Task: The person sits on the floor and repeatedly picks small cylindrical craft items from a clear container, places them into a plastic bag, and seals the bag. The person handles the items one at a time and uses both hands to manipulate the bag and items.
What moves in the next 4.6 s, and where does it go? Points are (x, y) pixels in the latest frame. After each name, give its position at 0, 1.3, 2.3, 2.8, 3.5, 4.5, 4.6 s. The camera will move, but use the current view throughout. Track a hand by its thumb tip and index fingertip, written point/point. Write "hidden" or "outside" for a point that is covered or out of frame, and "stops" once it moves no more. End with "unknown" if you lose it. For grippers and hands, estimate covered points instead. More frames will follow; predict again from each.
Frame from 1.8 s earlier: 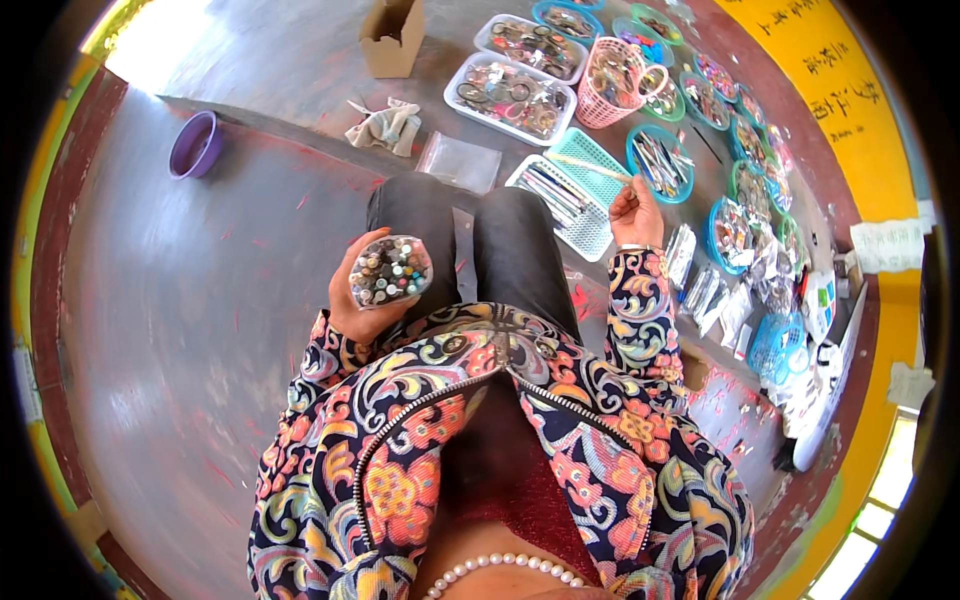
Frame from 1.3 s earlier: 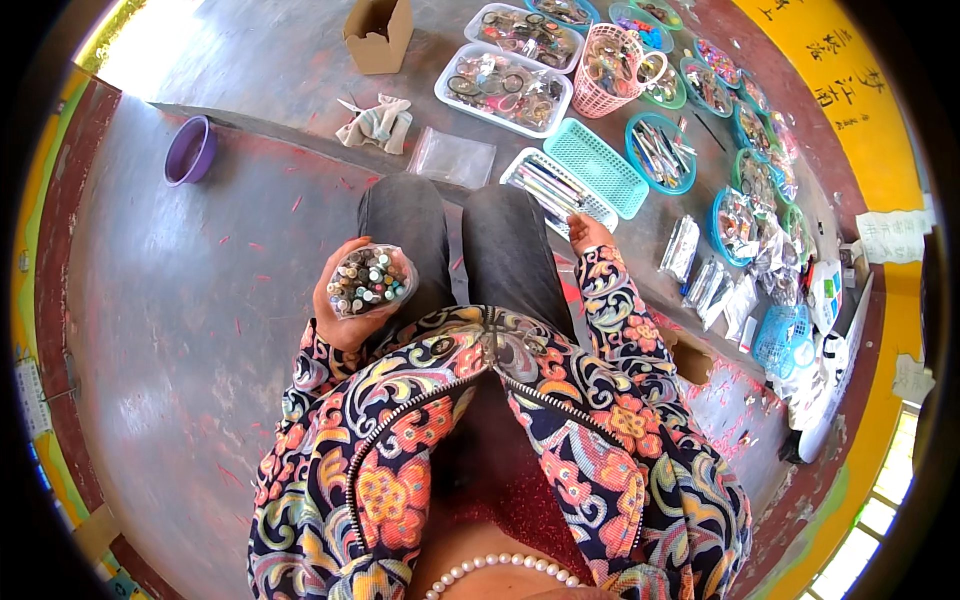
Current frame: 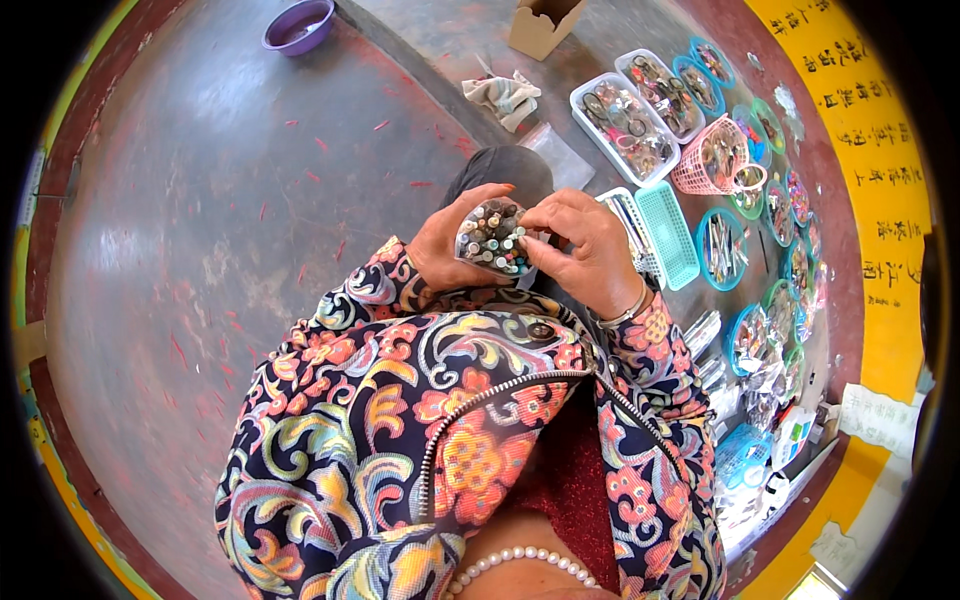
white and mint pen: (521, 232) (636, 204) (617, 239) hidden hidden hidden hidden
white and light blue pen: hidden hidden hidden hidden (513, 225) (624, 185) (624, 184)
left hand: (504, 278)/(508, 190) (496, 275)/(499, 191) (495, 261)/(491, 182) (501, 261)/(501, 192) (503, 265)/(509, 205) stops
right hand: (535, 242)/(535, 224) (698, 213)/(682, 219) (637, 260)/(637, 259) (605, 213)/(601, 201) (527, 231)/(520, 216) (687, 205)/(682, 195) (687, 205)/(682, 197)

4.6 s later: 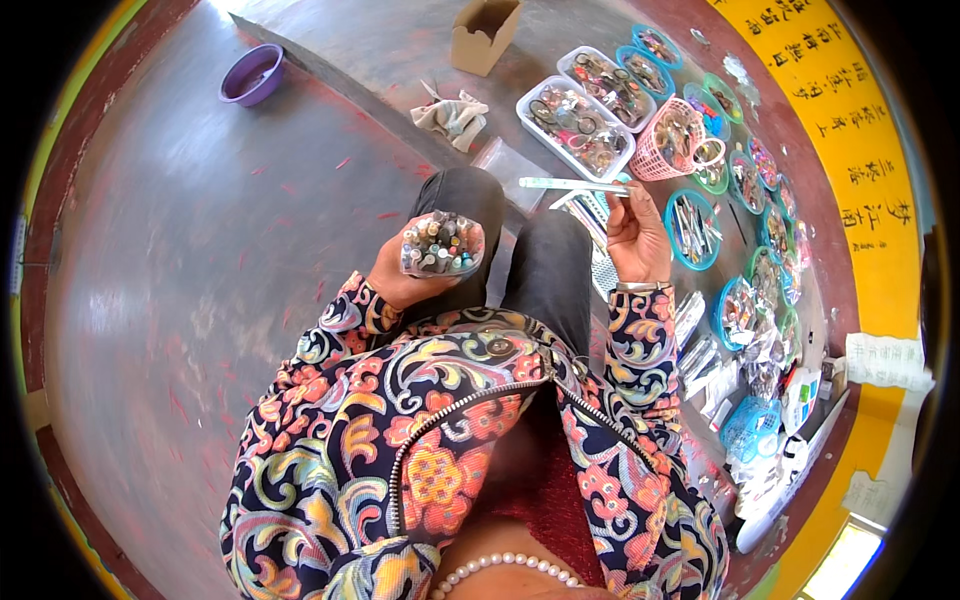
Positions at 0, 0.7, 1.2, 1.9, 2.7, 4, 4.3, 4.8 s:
clear plastic bag of pens: (442, 244) (425, 245) (422, 244) (441, 245) (451, 253) (449, 251) (448, 250) (436, 251)
white and light blue pen: (574, 184) (605, 242) (581, 236) hidden hidden hidden hidden hidden
white pen with beige grip: hidden hidden hidden hidden (529, 219) (587, 166) (595, 174) (591, 242)
left hand: (458, 280)/(459, 230) (435, 277)/(434, 240) (433, 277)/(433, 239) (457, 279)/(456, 227) (463, 284)/(463, 229) (458, 283)/(458, 231) (461, 282)/(456, 229) (452, 284)/(452, 234)
right hand: (639, 194)/(634, 187) (630, 265)/(627, 263) (594, 260)/(594, 257) (551, 211)/(548, 198) (593, 197)/(590, 178) (620, 208)/(609, 203) (626, 210)/(618, 207) (617, 264)/(615, 263)

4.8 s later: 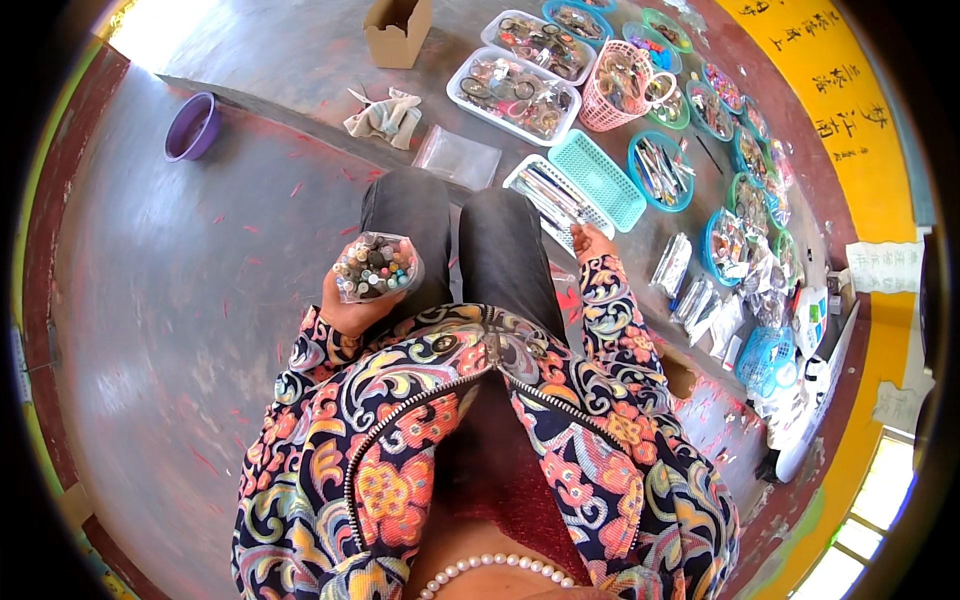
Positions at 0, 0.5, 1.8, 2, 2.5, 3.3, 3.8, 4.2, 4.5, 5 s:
clear plastic bag of pens: (377, 267) (380, 264) (399, 272) (395, 272) (393, 271) (373, 272) (373, 270) (377, 267) (383, 264) (385, 270)
brown patterned pen: hidden hidden (400, 241) (476, 176) (532, 143) (557, 202) (553, 200) (556, 200) hidden hidden
right hand: (585, 223)/(584, 222) (576, 209)/(571, 208) (420, 225)/(409, 212) (558, 131)/(538, 113) (596, 151)/(587, 142) (592, 219)/(591, 221) (589, 222)/(586, 223) (581, 222)/(580, 223) (549, 177)/(545, 172) (414, 266)/(407, 250)

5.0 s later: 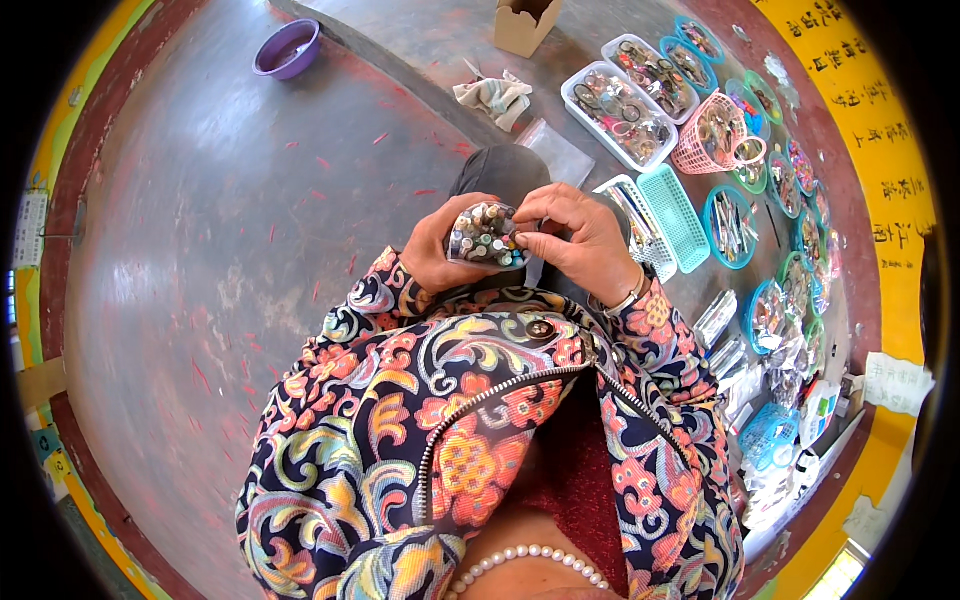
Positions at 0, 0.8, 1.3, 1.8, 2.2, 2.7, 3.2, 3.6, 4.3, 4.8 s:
pen with orange-brown grip: (518, 235) (548, 228) (638, 201) (672, 211) (648, 246) (662, 249) (658, 266) (649, 249) hidden hidden
right hand: (526, 240)/(524, 222) (575, 227)/(577, 212) (709, 193)/(696, 188) (722, 215)/(712, 210) (675, 246)/(675, 246) (690, 249)/(689, 248) (664, 290)/(663, 287) (677, 285)/(689, 283) (632, 238)/(631, 240) (651, 223)/(651, 223)

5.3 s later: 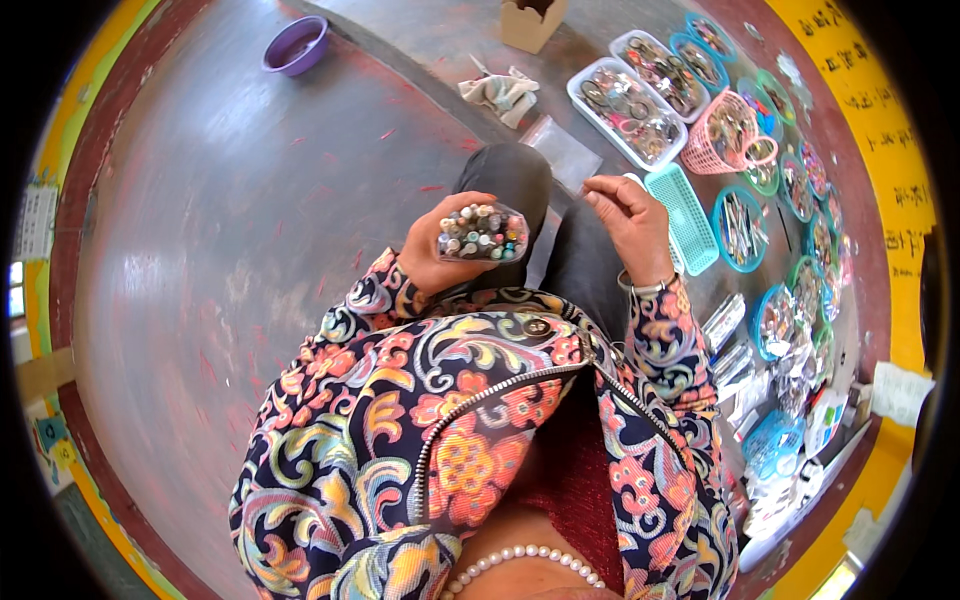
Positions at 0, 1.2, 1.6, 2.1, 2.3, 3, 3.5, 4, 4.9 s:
pink patterned pen: hidden hidden hidden hidden hidden (508, 238) (614, 190) (687, 213) (657, 259)
left hand: (492, 266)/(492, 199) (491, 270)/(489, 203) (488, 277)/(490, 214) (490, 281)/(482, 184) (490, 280)/(495, 202) (495, 275)/(500, 224) stops
right hand: (594, 200)/(592, 187) (520, 235)/(520, 241) (522, 235)/(524, 243) (510, 242)/(522, 250) (514, 248)/(522, 252) (529, 238)/(528, 222) (675, 193)/(661, 183) (716, 243)/(710, 243) (665, 282)/(659, 286)

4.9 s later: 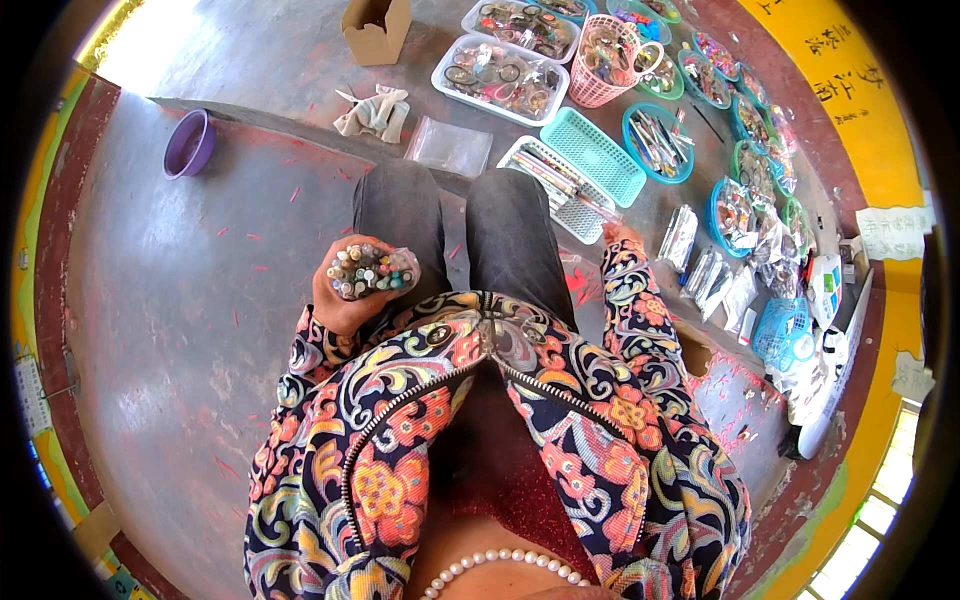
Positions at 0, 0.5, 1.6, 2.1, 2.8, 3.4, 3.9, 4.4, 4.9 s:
clear plastic bag of pens: (372, 271) (369, 273) (366, 255) (364, 260) (367, 258) (361, 262) (364, 260) (353, 266) (350, 275)
grey and white patterned pen: hidden hidden (363, 278) (393, 234) (512, 165) (598, 210) (587, 213) (557, 221) (557, 221)
left hand: (397, 292)/(379, 244) (397, 293)/(377, 244) (391, 281)/(369, 233) (386, 283)/(367, 236) (385, 280)/(367, 232) (380, 282)/(363, 237) (384, 282)/(367, 237) (381, 291)/(356, 226) (378, 295)/(363, 235)
right hand: (609, 225)/(605, 231) (614, 218)/(616, 221) (400, 276)/(396, 255) (455, 195)/(455, 189) (569, 142)/(553, 147) (625, 220)/(612, 228) (576, 175)/(572, 173) (392, 260)/(387, 241) (395, 281)/(379, 259)

